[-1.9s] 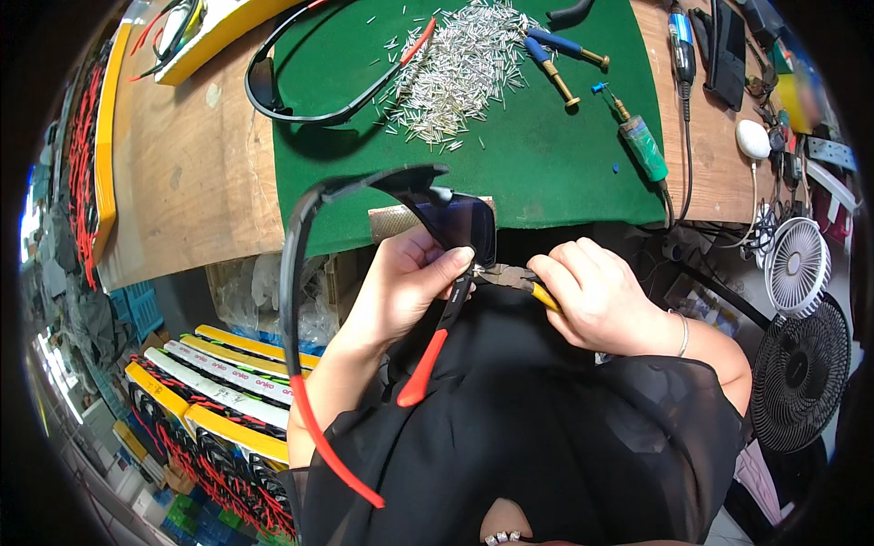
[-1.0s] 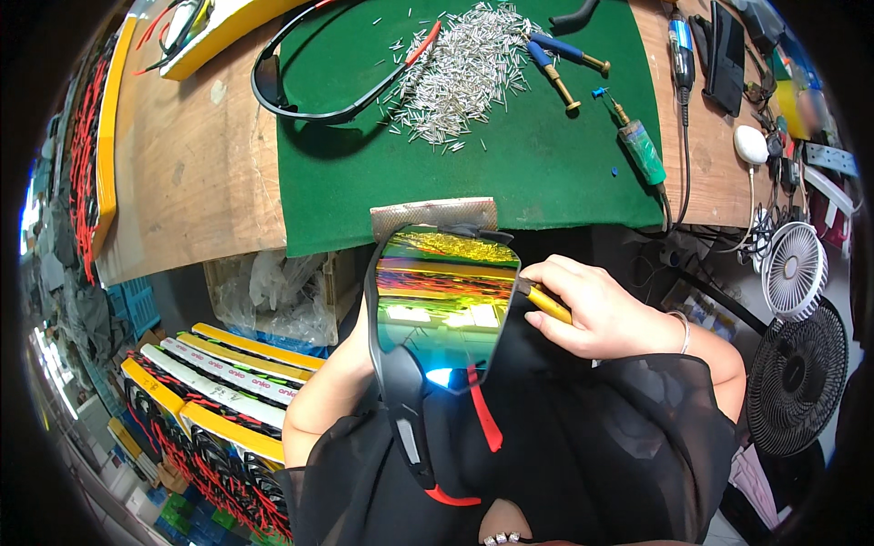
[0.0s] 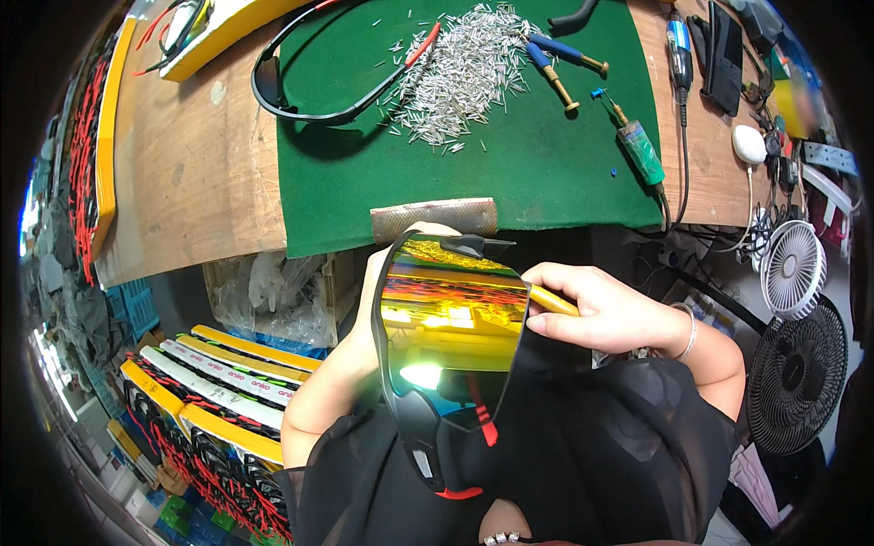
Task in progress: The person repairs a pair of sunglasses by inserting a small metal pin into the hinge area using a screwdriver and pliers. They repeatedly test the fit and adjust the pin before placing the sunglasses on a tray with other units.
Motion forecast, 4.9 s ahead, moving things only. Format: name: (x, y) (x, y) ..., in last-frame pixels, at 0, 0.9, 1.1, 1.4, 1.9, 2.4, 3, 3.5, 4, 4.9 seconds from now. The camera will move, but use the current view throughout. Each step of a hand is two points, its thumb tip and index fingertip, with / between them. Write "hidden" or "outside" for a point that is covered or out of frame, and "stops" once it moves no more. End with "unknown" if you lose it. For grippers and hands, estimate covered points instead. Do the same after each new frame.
black sunglasses with red tips: (448, 321) (389, 272) (413, 290) (430, 308) (381, 249) (428, 333) (409, 309) (418, 308) (389, 279) (387, 274)
left hand: (457, 274)/(459, 246) (431, 247)/(437, 240) (428, 261)/(439, 253) (447, 263)/(455, 251) (456, 254)/(458, 242) (452, 253)/(454, 242) (436, 260)/(442, 251) (443, 265)/(453, 258) (443, 259)/(448, 245) (447, 252)/(451, 244)
right hand: (535, 326)/(526, 300) (531, 325)/(522, 285) (531, 326)/(520, 287) (530, 326)/(518, 304) (534, 315)/(526, 280) (530, 324)/(518, 289) (531, 320)/(522, 282) (530, 325)/(520, 295) (538, 322)/(529, 291) (539, 324)/(528, 292)

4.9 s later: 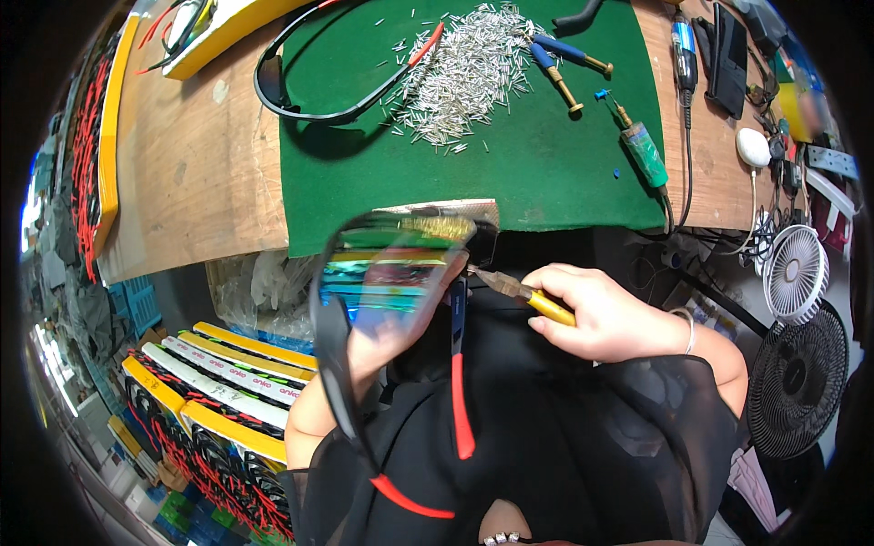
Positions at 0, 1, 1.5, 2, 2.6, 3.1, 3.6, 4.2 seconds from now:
black sunglasses with red tips: (389, 273) (444, 206) (507, 235) (501, 189) (444, 188) (430, 205) (409, 223) (384, 244)
yellow-handled pliers: (538, 300) (718, 183) stops
green electric screwdriver: (642, 152) (642, 152) (642, 152) (642, 152) (642, 152) (642, 152) (642, 152) (575, 188)
left hand: (449, 252)/(453, 245) (515, 234)/(518, 226) (498, 272)/(509, 255) (496, 271)/(514, 262) (485, 252)/(502, 254) (487, 244)/(501, 269) (478, 239)/(493, 261) (454, 223)/(476, 238)
right hand: (540, 326)/(529, 293) (709, 191)/(729, 175) (528, 232)/(511, 211) (528, 216)/(518, 206) (507, 208)/(506, 206) (501, 219)/(503, 213) (592, 187)/(603, 145) (567, 190)/(559, 147)

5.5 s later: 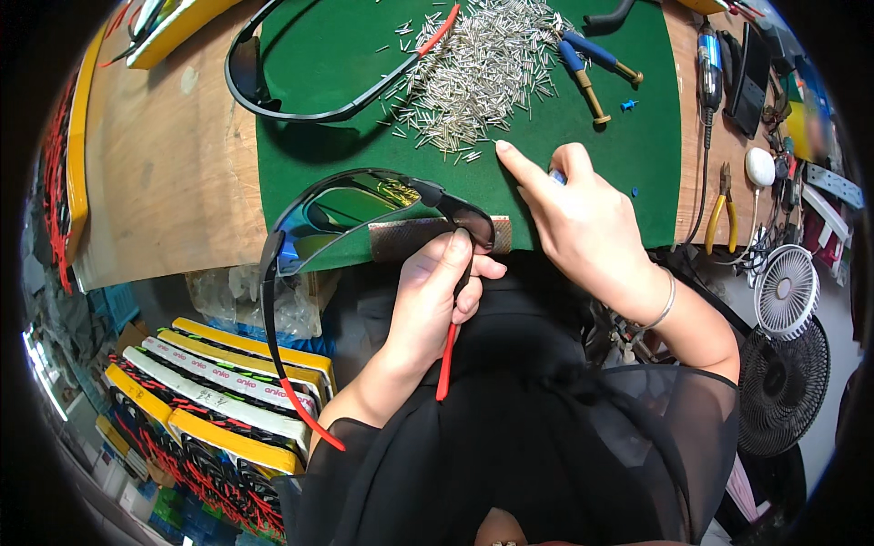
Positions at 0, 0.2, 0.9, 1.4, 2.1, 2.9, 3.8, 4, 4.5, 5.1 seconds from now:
black sunglasses with red tips: (362, 205) (354, 205) (408, 240) (401, 208) (406, 211) (421, 191) (529, 238) (546, 207) (463, 284) (290, 269)
green electric screwdriver: (559, 179) (581, 200) (554, 262) (552, 258) (543, 253) (530, 249) (678, 186) stops
small metal pin: (494, 141) (511, 163) (489, 238) (491, 238) hidden hidden hidden hidden hidden hidden
left hand: (454, 232)/(481, 246) (451, 232)/(477, 246) (470, 224)/(494, 255) (467, 227)/(493, 255) (468, 227)/(496, 222) (469, 227)/(497, 240) (485, 257)/(504, 248) (517, 272)/(519, 240) (472, 221)/(475, 198) (278, 169)/(288, 154)
right hand: (539, 197)/(514, 156) (556, 221)/(531, 175) (546, 268)/(515, 241) (542, 265)/(515, 241) (537, 260)/(508, 228) (528, 258)/(499, 225) (557, 234)/(542, 196) (556, 216)/(541, 190) (535, 247)/(526, 204) (542, 193)/(539, 169)

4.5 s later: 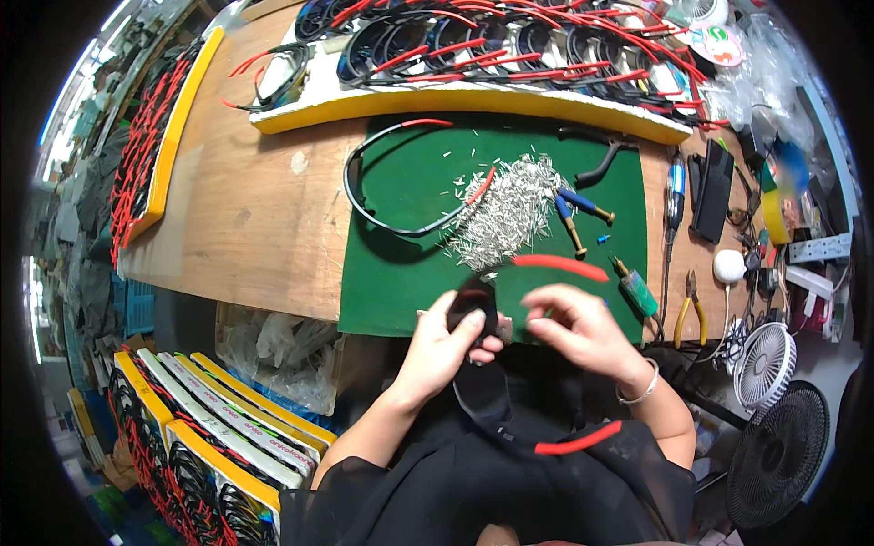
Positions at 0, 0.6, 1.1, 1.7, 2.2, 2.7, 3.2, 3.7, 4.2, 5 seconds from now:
black sunglasses with red tips: (478, 355) (372, 314) (363, 199) (278, 62) (335, 57) (318, 59) (318, 59) (318, 59) hidden hidden
black sunglasses with red tips: (356, 184) (356, 184) (354, 174) (287, 52) (349, 55) (335, 53) (335, 53) (335, 53) hidden hidden
black sunglasses with red tips: (280, 78) (280, 78) (280, 78) (280, 78) (280, 78) (284, 71) (252, 50) (326, 187) (456, 321) (518, 366)
black sunglasses with red tips: (288, 85) (288, 85) (288, 85) hidden hidden (290, 75) (252, 63) (321, 207) (325, 183) (325, 183)
left hand: (490, 312)/(494, 300) (370, 253)/(375, 245) (374, 190)/(337, 180) (289, 56)/(276, 51) (330, 49)/(315, 47) (311, 81)/(299, 88) (247, 87)/(247, 71) (288, 233)/(288, 215) (396, 318)/(409, 315) (478, 323)/(479, 269)
right hand: (528, 331)/(525, 304) (538, 300)/(537, 284) (537, 307)/(538, 303) (538, 306)/(537, 301) (545, 308)/(543, 303) (540, 302)/(539, 298) (546, 300)/(545, 296) (537, 303)/(536, 299) (581, 275)/(563, 264) (576, 432)/(573, 420)

